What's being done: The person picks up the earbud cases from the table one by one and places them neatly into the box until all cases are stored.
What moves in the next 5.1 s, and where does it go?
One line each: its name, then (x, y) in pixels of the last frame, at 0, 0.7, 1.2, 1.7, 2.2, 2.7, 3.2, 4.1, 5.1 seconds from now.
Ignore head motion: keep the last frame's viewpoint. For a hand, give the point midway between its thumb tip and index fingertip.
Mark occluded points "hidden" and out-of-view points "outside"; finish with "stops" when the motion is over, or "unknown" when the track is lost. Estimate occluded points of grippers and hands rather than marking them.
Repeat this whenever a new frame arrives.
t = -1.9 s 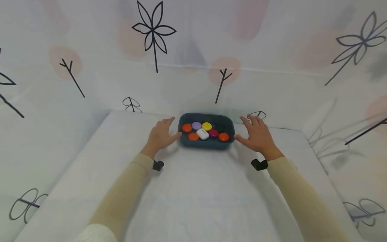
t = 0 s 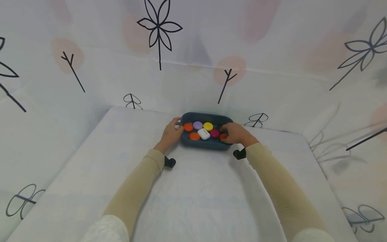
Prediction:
orange round earbud case: (223, 137) (223, 137) (223, 137) (223, 136) (223, 135) (223, 132) (219, 133) (203, 144) (191, 159)
right hand: (227, 136) (227, 137) (228, 137) (228, 137) (227, 136) (226, 133) (222, 134) (205, 146) (193, 161)

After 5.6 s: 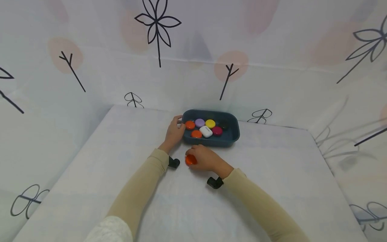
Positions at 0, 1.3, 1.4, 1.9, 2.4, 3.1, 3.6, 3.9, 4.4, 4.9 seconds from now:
right hand: (193, 162) (199, 154) (200, 152) (206, 144) (209, 141) (215, 135) (217, 131) (219, 130) stops

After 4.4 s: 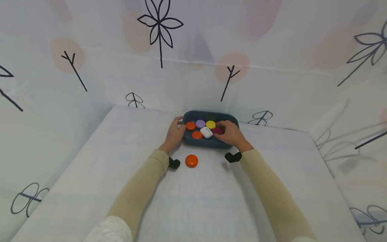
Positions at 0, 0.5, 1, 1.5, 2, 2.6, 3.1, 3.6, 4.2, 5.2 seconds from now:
magenta round earbud case: (218, 131) (218, 131) (216, 131) (216, 132) (216, 130) (217, 128) (216, 130) (215, 137) (211, 154) (206, 162)
right hand: (221, 130) (221, 130) (221, 132) (221, 132) (221, 130) (221, 129) (221, 131) (219, 139) (214, 155) (209, 163)

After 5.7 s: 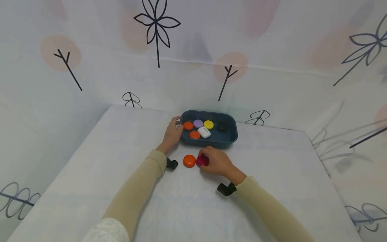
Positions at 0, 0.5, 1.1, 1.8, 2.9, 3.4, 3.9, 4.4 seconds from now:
right hand: (205, 163) (206, 164) (205, 160) (218, 137) (224, 127) stops

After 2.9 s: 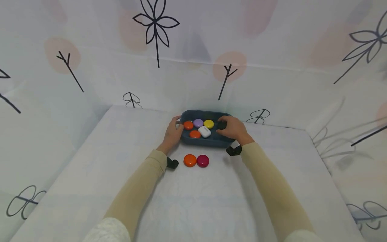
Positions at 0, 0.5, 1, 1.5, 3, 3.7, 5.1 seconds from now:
black round earbud case: (222, 125) (222, 125) (222, 125) (221, 125) (217, 126) (218, 125) (219, 141)
right hand: (224, 127) (225, 125) (226, 126) (226, 126) (222, 127) (220, 126) (220, 143)

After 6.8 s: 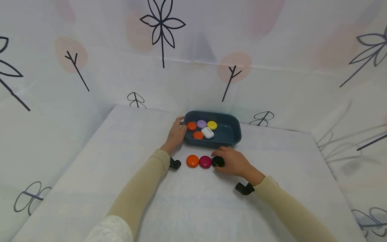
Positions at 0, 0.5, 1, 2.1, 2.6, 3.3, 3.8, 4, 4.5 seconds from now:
right hand: (219, 164) (218, 157) (219, 147) (214, 130) (211, 131) (210, 133) (210, 133) (210, 133) (211, 129)

